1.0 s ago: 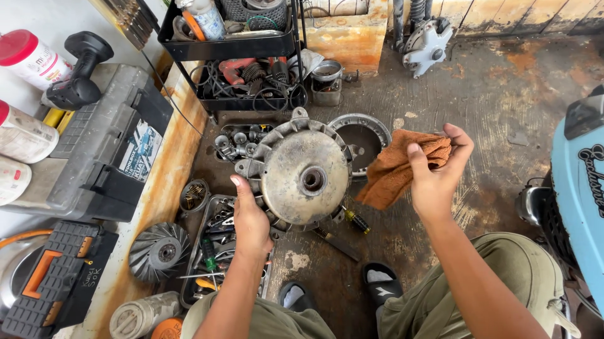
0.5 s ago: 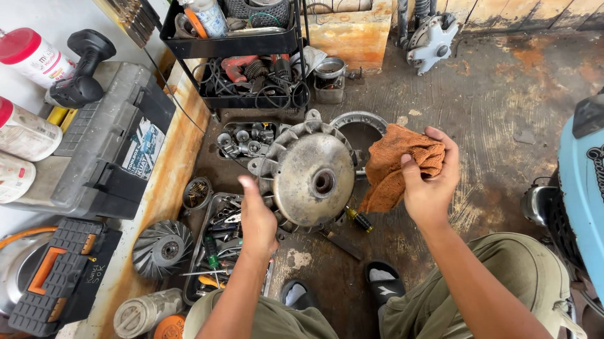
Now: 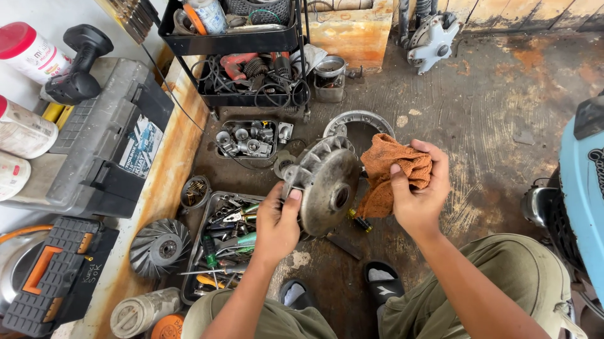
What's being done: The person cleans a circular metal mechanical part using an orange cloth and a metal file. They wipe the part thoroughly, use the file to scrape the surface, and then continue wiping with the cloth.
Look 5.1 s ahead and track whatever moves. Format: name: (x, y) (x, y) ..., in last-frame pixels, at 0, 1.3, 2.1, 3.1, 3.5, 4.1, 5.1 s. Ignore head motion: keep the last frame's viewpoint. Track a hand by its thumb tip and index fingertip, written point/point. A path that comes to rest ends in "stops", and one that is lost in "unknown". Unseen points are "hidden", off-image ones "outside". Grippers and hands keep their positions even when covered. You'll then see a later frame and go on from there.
round finned metal brake drum: (323, 186) (318, 194) (320, 215) (307, 212) (305, 207) (299, 202) (304, 210)
orange cloth: (389, 172) (348, 204) (356, 203) (328, 218) (328, 219) (356, 214) (323, 219)
left hand: (294, 190)/(308, 196) (311, 190)/(312, 190) (303, 183)/(302, 188) (290, 176)/(288, 182) (289, 173)/(287, 179) (277, 181)/(293, 183) (279, 186)/(301, 185)
right hand: (396, 168)/(417, 146) (328, 200)/(331, 188) (348, 181)/(344, 180) (323, 217)/(312, 208) (319, 216)/(307, 210) (346, 199)/(340, 185) (318, 224)/(309, 223)

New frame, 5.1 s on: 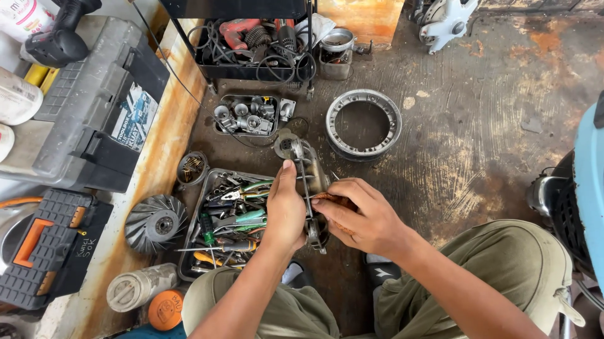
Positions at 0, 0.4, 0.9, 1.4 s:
orange cloth: (332, 202) (353, 187) (335, 203) (347, 218)
left hand: (284, 165)/(308, 164) (281, 162)/(304, 169) (288, 150)/(289, 154) (289, 162)/(307, 167)
right hand: (327, 207)/(318, 206) (343, 197)/(338, 187) (329, 207)/(315, 201) (342, 210)/(335, 200)

